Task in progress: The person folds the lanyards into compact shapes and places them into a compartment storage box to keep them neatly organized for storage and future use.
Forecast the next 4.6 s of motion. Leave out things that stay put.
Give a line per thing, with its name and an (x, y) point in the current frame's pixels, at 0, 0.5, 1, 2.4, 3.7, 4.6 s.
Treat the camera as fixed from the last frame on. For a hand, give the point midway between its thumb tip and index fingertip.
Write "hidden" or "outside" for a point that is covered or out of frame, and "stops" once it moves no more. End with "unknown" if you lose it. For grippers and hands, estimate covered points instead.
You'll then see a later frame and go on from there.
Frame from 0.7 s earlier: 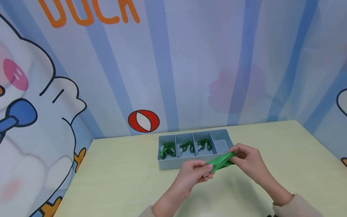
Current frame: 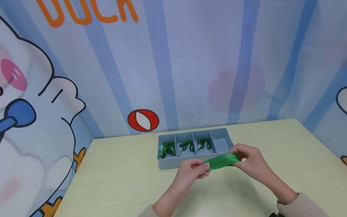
green lanyard: (222, 161) (219, 163) (223, 159) (215, 161) stops
right hand: (223, 155) (225, 158) (227, 144) (223, 152) (215, 154) (213, 157)

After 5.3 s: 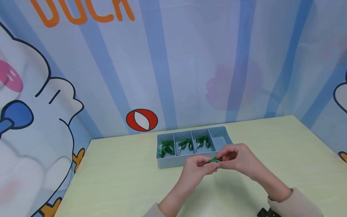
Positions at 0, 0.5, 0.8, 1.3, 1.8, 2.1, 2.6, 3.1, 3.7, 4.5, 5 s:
green lanyard: (214, 161) (218, 161) (217, 161) (220, 168) (219, 170) (216, 162) (215, 161) (212, 159) (211, 155) (215, 144) (217, 136)
left hand: (213, 157) (212, 158) (212, 158) (215, 164) (214, 168) (211, 160) (209, 159) (206, 157) (206, 154) (211, 142) (212, 134)
right hand: (214, 156) (216, 154) (217, 156) (219, 160) (217, 162) (216, 156) (214, 155) (228, 136) (226, 136) stops

